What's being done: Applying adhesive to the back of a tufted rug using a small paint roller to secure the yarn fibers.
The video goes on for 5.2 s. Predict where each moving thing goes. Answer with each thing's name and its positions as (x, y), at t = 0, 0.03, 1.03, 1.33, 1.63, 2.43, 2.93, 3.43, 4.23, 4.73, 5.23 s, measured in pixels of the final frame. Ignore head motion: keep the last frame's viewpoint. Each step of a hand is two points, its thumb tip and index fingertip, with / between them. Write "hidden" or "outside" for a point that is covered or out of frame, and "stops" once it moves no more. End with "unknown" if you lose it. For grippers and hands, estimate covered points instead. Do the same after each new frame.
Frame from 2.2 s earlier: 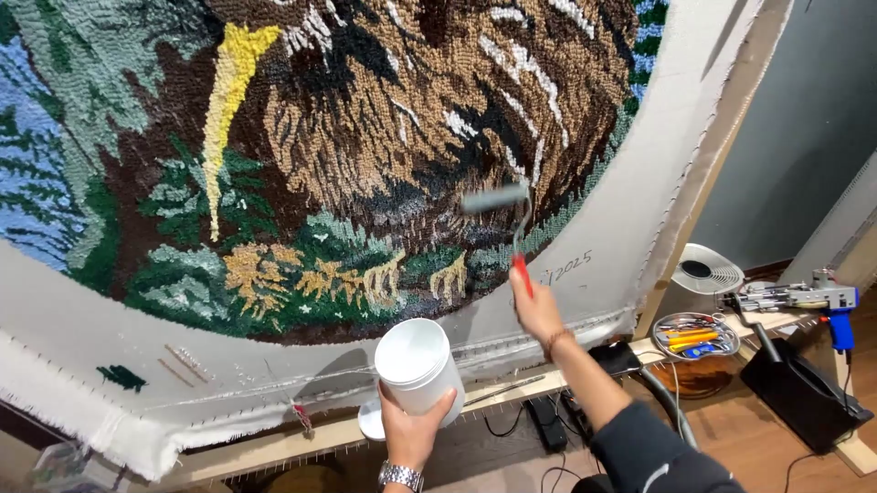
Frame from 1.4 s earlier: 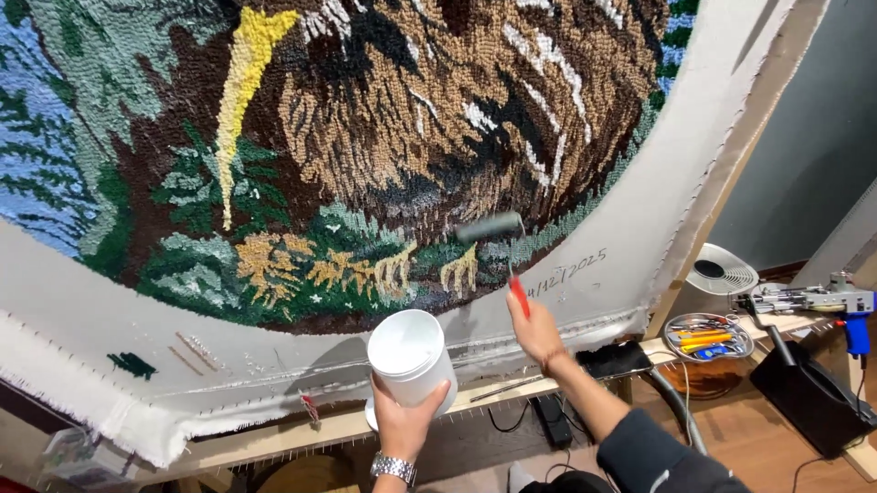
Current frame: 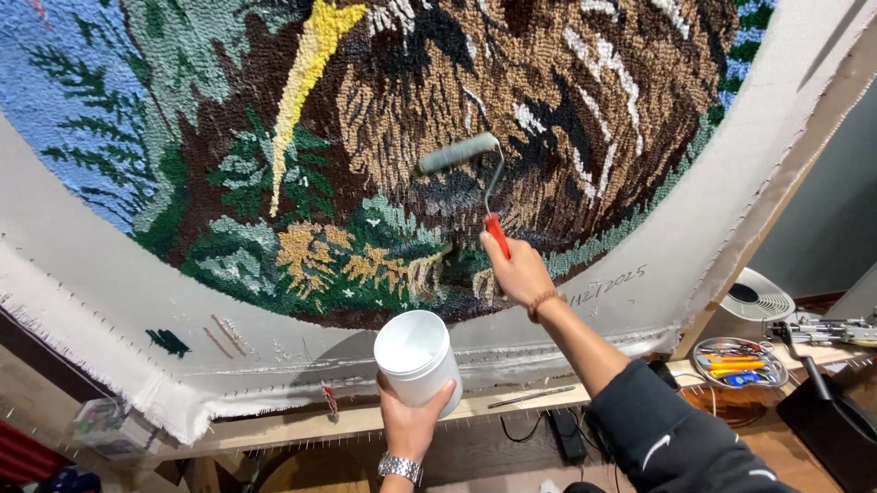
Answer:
small paint roller with red handle: (491, 188) (493, 194) (450, 217) (411, 204) (546, 254) (525, 264) (444, 284) (453, 296) (472, 303) (417, 305) (392, 305)
white plastic adhesive jar: (417, 360) (416, 360) (390, 373) (369, 375) (387, 379) (400, 377) (399, 387) (379, 396) (387, 408) (352, 415) (344, 424)
left hand: (451, 385)/(391, 357) (450, 385)/(392, 358) (425, 395)/(362, 369) (405, 398)/(338, 374) (422, 405)/(359, 375) (434, 403)/(377, 375) (434, 411)/(380, 386) (416, 419)/(358, 394) (424, 433)/(364, 406) (390, 435)/(330, 413) (384, 444)/(321, 423)
right hand: (483, 240)/(493, 270) (484, 243)/(493, 273) (476, 249)/(501, 266) (442, 238)/(465, 256) (575, 282)/(592, 290) (556, 283)/(586, 306) (468, 302)/(501, 318) (474, 321)/(497, 343) (494, 333)/(513, 355) (440, 327)/(468, 346) (409, 331)/(432, 350)

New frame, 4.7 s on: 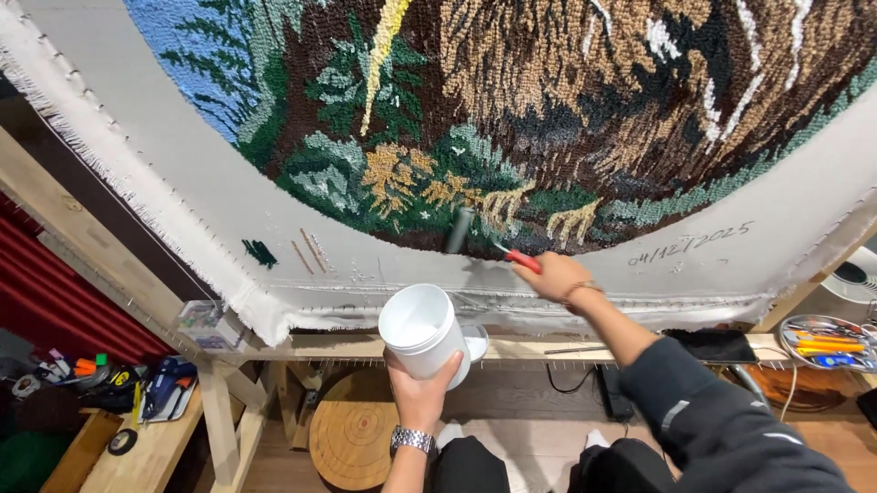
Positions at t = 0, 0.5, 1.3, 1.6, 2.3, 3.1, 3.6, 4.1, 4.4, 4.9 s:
small paint roller with red handle: (489, 241) (463, 239) (490, 248) (471, 244) (637, 240) (639, 224) (621, 226) (750, 175) (587, 215) (707, 206)
white plastic adhesive jar: (423, 334) (415, 341) (409, 343) (422, 344) (465, 339) (469, 340) (491, 339) (496, 335) (493, 332) (499, 316)
left hand: (459, 356)/(402, 330) (452, 363)/(394, 338) (446, 365)/(389, 344) (460, 368)/(403, 346) (501, 368)/(441, 335) (505, 371)/(445, 337) (526, 371)/(466, 336) (529, 367)/(471, 331) (528, 365)/(462, 327) (528, 359)/(462, 303)
right hand: (510, 265)/(537, 287) (479, 266)/(498, 287) (508, 273)/(529, 293) (488, 271)/(505, 294) (670, 259)/(707, 284) (671, 237)/(722, 263) (642, 238)/(661, 249) (783, 184)/(867, 213) (614, 223)/(660, 235) (749, 242)/(797, 269)

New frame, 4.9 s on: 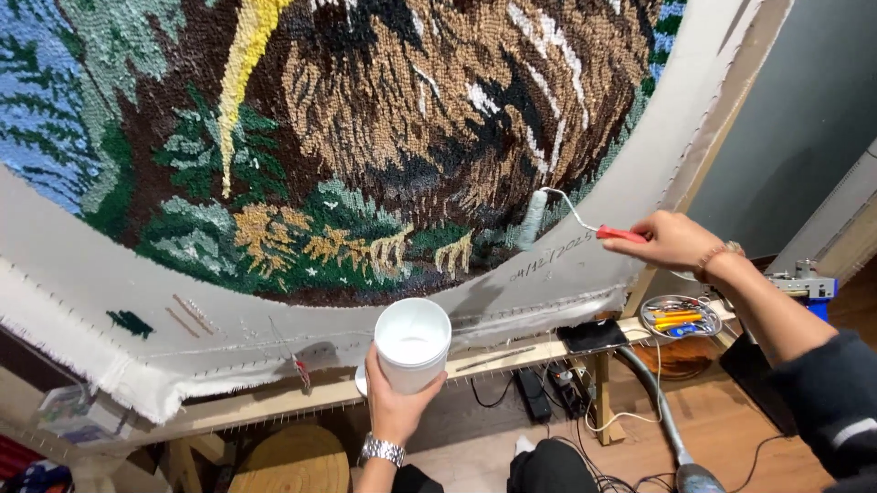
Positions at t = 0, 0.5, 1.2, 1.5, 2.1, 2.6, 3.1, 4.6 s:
small paint roller with red handle: (571, 219) (490, 322) (466, 369) (458, 370) (454, 366) (460, 367) (448, 376) (432, 381)
white plastic adhesive jar: (411, 345) (426, 346) (434, 357) (432, 361) (429, 360) (416, 364) (417, 379) (417, 376)
left hand: (444, 382)/(375, 338) (444, 387)/(387, 325) (436, 393)/(395, 330) (408, 392)/(394, 338) (423, 394)/(398, 336) (407, 400)/(383, 344) (419, 416)/(385, 355) (407, 412)/(380, 357)
right hand: (606, 246)/(643, 263) (546, 370)/(560, 371) (525, 415)/(490, 379) (505, 399)/(485, 402) (491, 393)/(472, 374) (511, 394)/(489, 373) (492, 379)/(473, 369) (454, 394)/(447, 404)

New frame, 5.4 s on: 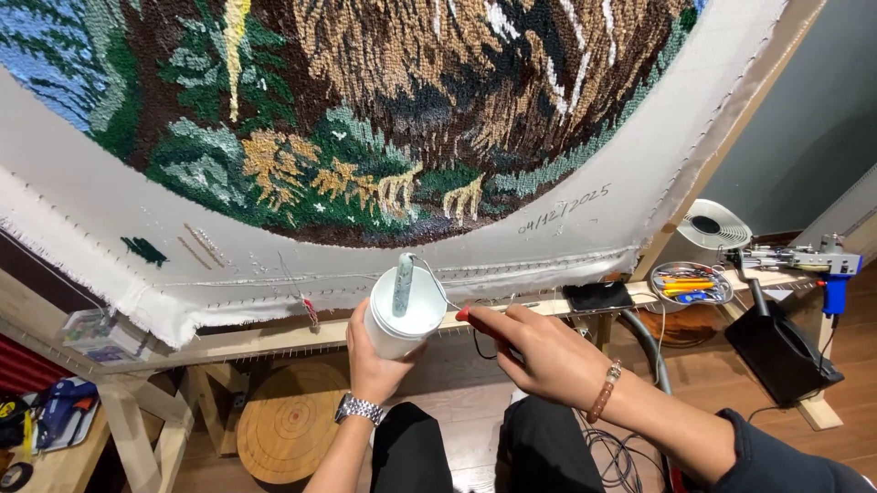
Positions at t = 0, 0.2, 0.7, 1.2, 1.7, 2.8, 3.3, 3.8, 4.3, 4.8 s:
small paint roller with red handle: (434, 293) (438, 290) (446, 291) (476, 270) (562, 189) (583, 122) (581, 150) (580, 162) (569, 173) (558, 191)
white plastic adhesive jar: (404, 312) (408, 301) (419, 282) (445, 253) (495, 208) (507, 199) (488, 214) (482, 224) (464, 234) (453, 247)
left hand: (426, 348)/(369, 297) (432, 338)/(372, 286) (443, 320)/(385, 270) (470, 292)/(412, 246) (521, 240)/(467, 197) (537, 232)/(479, 191) (519, 244)/(463, 207) (513, 253)/(457, 216) (496, 262)/(440, 227) (478, 271)/(428, 239)
right hand: (500, 355)/(468, 309) (509, 346)/(472, 304) (533, 339)/(498, 304) (559, 319)/(538, 289) (577, 256)/(582, 236) (576, 180)/(572, 176) (576, 208)/(569, 204) (575, 217)/(569, 214) (565, 220)/(558, 220) (554, 231)/(547, 231)

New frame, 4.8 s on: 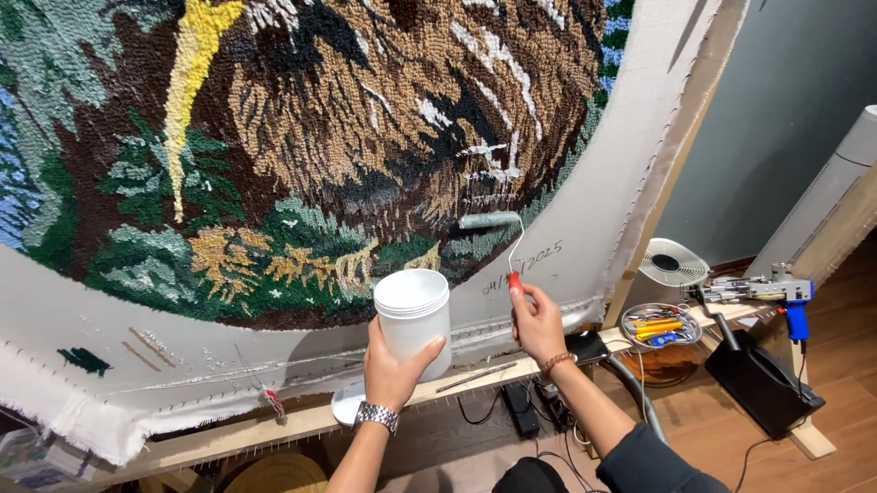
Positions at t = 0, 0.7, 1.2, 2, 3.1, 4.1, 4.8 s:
small paint roller with red handle: (513, 251) (511, 272) (507, 262) (527, 247) (515, 226) (469, 239) (489, 178)
white plastic adhesive jar: (412, 319) (402, 327) (404, 330) (389, 340) (363, 357) (376, 359) (372, 361)
left hand: (440, 344)/(388, 313) (429, 351)/(376, 323) (432, 353)/(379, 325) (417, 363)/(364, 337) (390, 379)/(340, 356) (403, 381)/(353, 357) (400, 385)/(345, 356)
right hand: (514, 290)/(507, 290) (518, 312)/(517, 308) (517, 302)/(514, 297) (561, 271)/(564, 271) (557, 236)/(571, 238) (499, 250)/(509, 252) (499, 227)/(501, 217)

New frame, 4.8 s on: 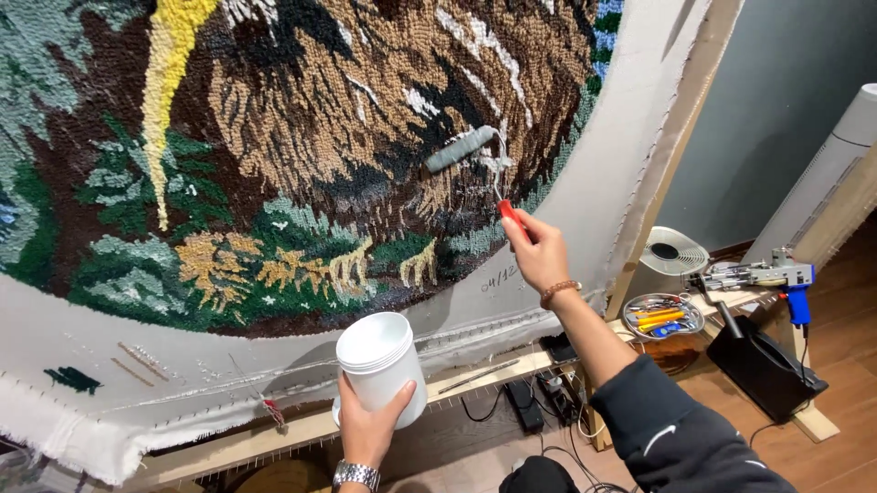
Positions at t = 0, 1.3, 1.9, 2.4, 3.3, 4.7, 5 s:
small paint roller with red handle: (492, 173) (519, 177) (483, 154) (472, 157) (421, 174) (480, 196) (500, 272)
white plastic adhesive jar: (381, 364) (400, 369) (414, 351) (424, 355) (411, 367) (410, 375) (395, 385)
left hand: (411, 387)/(352, 360) (428, 389)/(375, 367) (444, 375)/(392, 351) (456, 380)/(400, 352) (445, 390)/(386, 364) (442, 399)/(386, 370) (425, 406)/(372, 382)
right hand: (504, 222)/(505, 211) (525, 225)/(516, 227) (519, 186)/(523, 200) (505, 182)/(517, 201) (457, 198)/(472, 213) (491, 238)/(485, 247) (504, 307)/(500, 310)

